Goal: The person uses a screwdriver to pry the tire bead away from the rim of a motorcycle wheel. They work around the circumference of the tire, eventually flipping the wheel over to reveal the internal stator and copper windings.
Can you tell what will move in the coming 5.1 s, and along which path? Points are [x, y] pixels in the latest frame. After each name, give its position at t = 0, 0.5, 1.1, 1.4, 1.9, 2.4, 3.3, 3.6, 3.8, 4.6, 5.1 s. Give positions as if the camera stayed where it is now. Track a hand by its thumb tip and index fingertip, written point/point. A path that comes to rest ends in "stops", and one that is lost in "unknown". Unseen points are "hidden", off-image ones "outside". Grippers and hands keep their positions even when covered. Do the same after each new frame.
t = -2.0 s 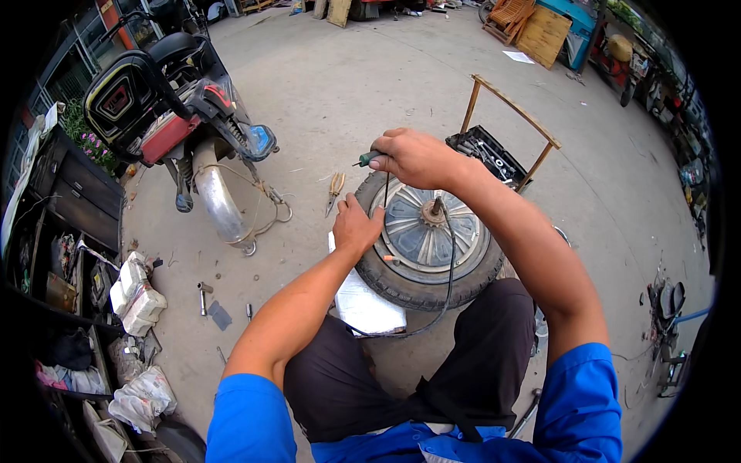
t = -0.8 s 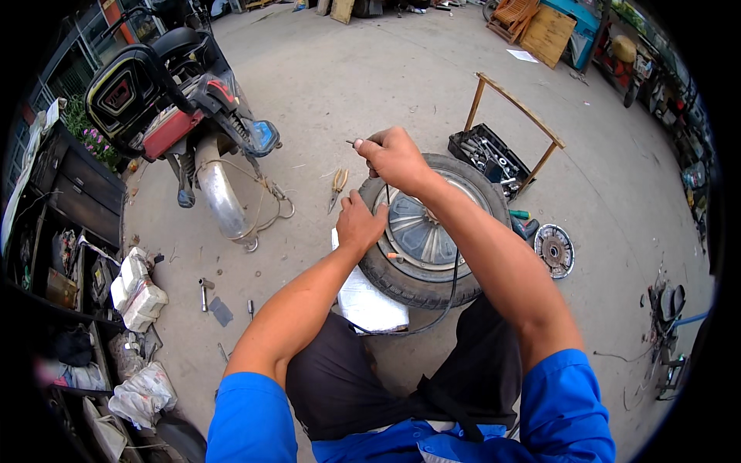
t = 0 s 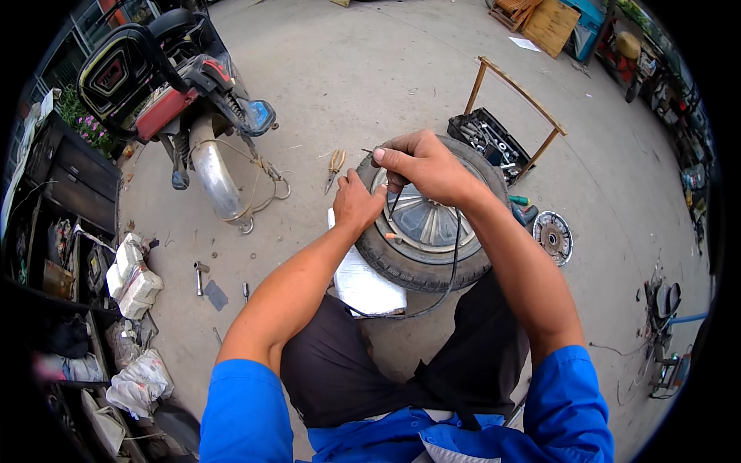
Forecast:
green-handled T-handle hex screwdriver: [388, 164] [390, 165] [377, 161] [388, 164] [387, 173] [393, 173] [377, 182] [383, 186] [378, 182] [467, 196] [450, 201]
right hand: [373, 154]/[380, 172] [377, 154]/[380, 170] [371, 162]/[348, 151] [385, 146]/[378, 129] [384, 151]/[370, 151] [387, 168]/[379, 164] [387, 174]/[393, 168] [388, 177]/[399, 172] [387, 178]/[399, 173] [446, 179]/[465, 182] [434, 189]/[449, 189]

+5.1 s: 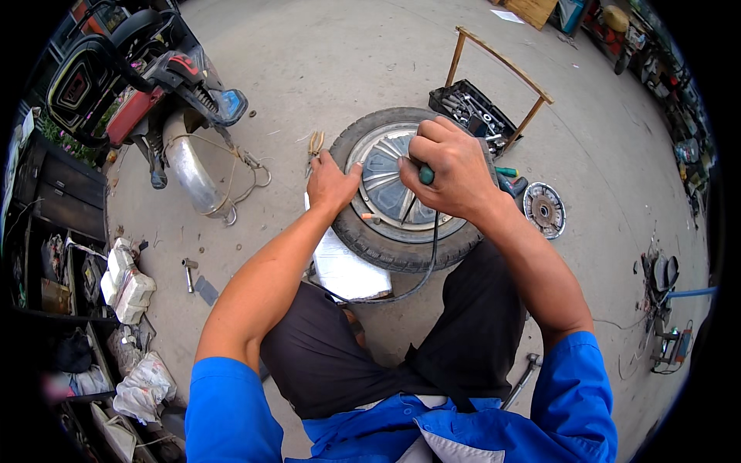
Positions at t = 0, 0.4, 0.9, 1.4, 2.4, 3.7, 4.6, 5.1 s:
green-handled T-handle hex screwdriver: [426, 175] [423, 175] [399, 174] [419, 197] [405, 179] [503, 176] [473, 182] [466, 175]
right hand: [408, 163]/[425, 162] [404, 164]/[420, 161] [380, 168]/[396, 161] [394, 205]/[410, 179] [397, 194]/[426, 181] [493, 181]/[512, 182] [468, 194]/[484, 186] [459, 184]/[487, 189]

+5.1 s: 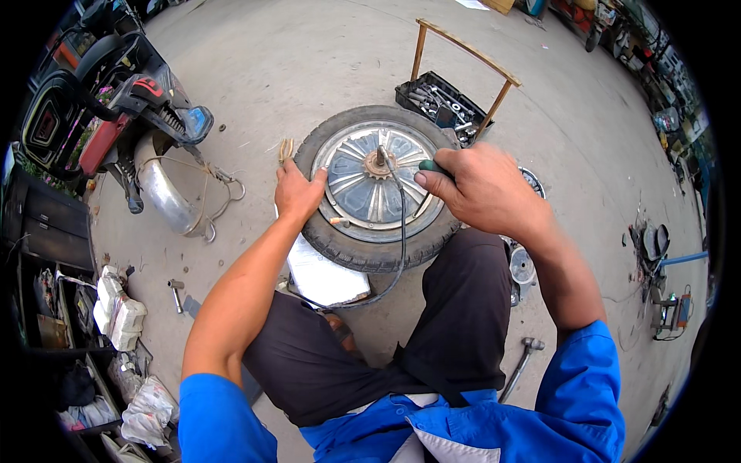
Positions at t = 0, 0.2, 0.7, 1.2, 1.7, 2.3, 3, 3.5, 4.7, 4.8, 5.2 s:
green-handled T-handle hex screwdriver: [430, 168] [424, 165] [426, 160] [465, 126] [469, 125] [473, 153] [447, 132] [451, 134] [464, 163] [459, 159] [444, 163]
right hand: [422, 178]/[453, 179] [417, 180]/[430, 178] [418, 171]/[442, 167] [458, 139]/[475, 136] [463, 136]/[480, 139] [471, 171]/[476, 155] [443, 144]/[465, 141] [446, 147]/[465, 137] [465, 151]/[457, 162] [455, 161]/[453, 165] [444, 170]/[445, 162]

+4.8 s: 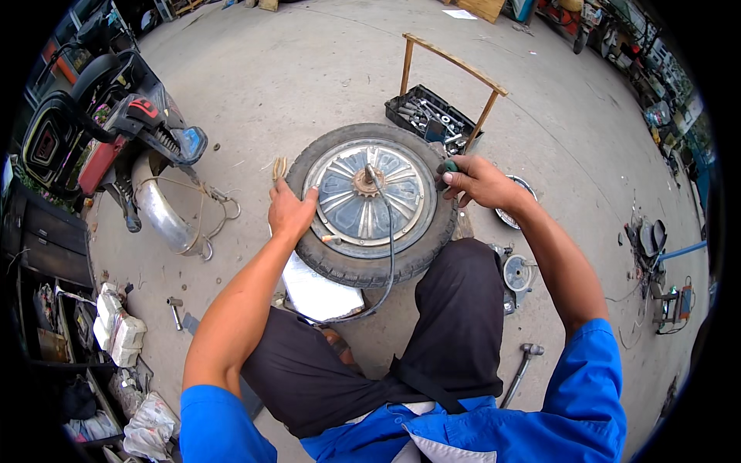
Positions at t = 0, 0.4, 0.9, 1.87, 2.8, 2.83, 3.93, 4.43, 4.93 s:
green-handled T-handle hex screwdriver: [446, 172] [431, 176] [432, 175] [426, 184] [428, 179] [428, 179] [442, 155] [418, 144] [412, 148]
right hand: [441, 174]/[440, 178] [431, 183]/[433, 176] [433, 182]/[431, 174] [434, 189]/[424, 176] [426, 186]/[444, 179] [426, 186]/[444, 179] [430, 165]/[447, 165] [412, 149]/[428, 146] [411, 157]/[409, 143]

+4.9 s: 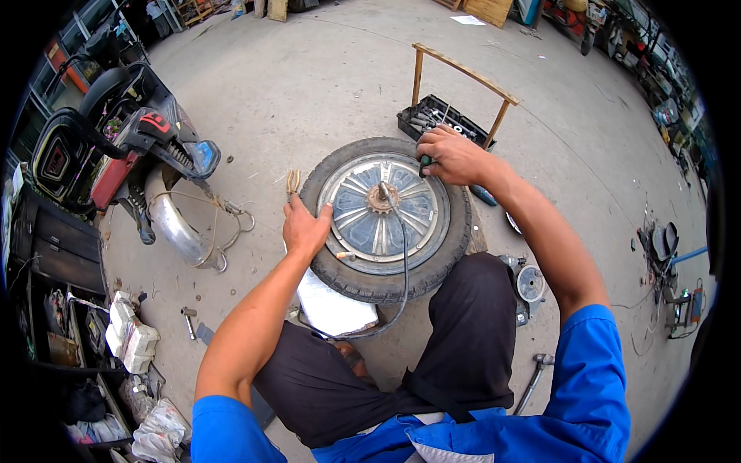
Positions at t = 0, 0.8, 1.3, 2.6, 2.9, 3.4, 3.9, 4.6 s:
green-handled T-handle hex screwdriver: [425, 162] [427, 158] [427, 156] [395, 140] [395, 141] [390, 144] stops
right hand: [424, 172]/[422, 157] [423, 166]/[443, 162] [422, 165]/[442, 166] [389, 144]/[406, 142] [391, 148]/[404, 142] [392, 152]/[382, 138] [384, 157]/[393, 134] [382, 153]/[402, 138]

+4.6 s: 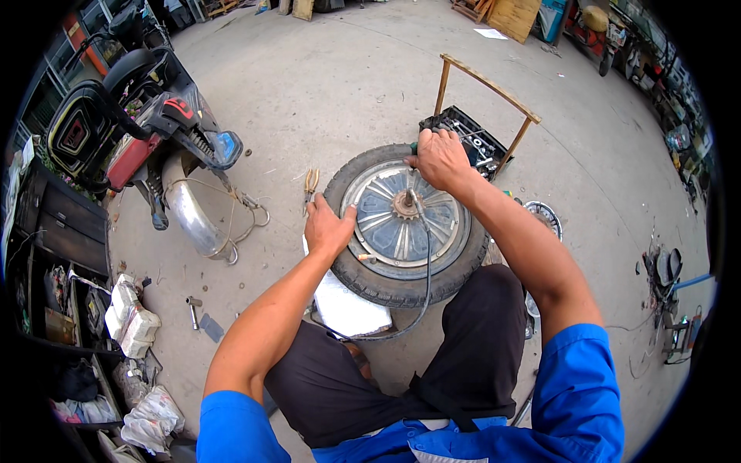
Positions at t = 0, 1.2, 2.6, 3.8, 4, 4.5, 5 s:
green-handled T-handle hex screwdriver: [415, 149] [390, 152] [379, 156] [373, 144] [365, 173] [355, 180] [350, 188]
right hand: [407, 161]/[428, 147] [388, 162]/[392, 147] [374, 164]/[392, 154] [371, 157]/[382, 154] [365, 182]/[367, 173] [358, 193]/[354, 181] [361, 198]/[347, 193]

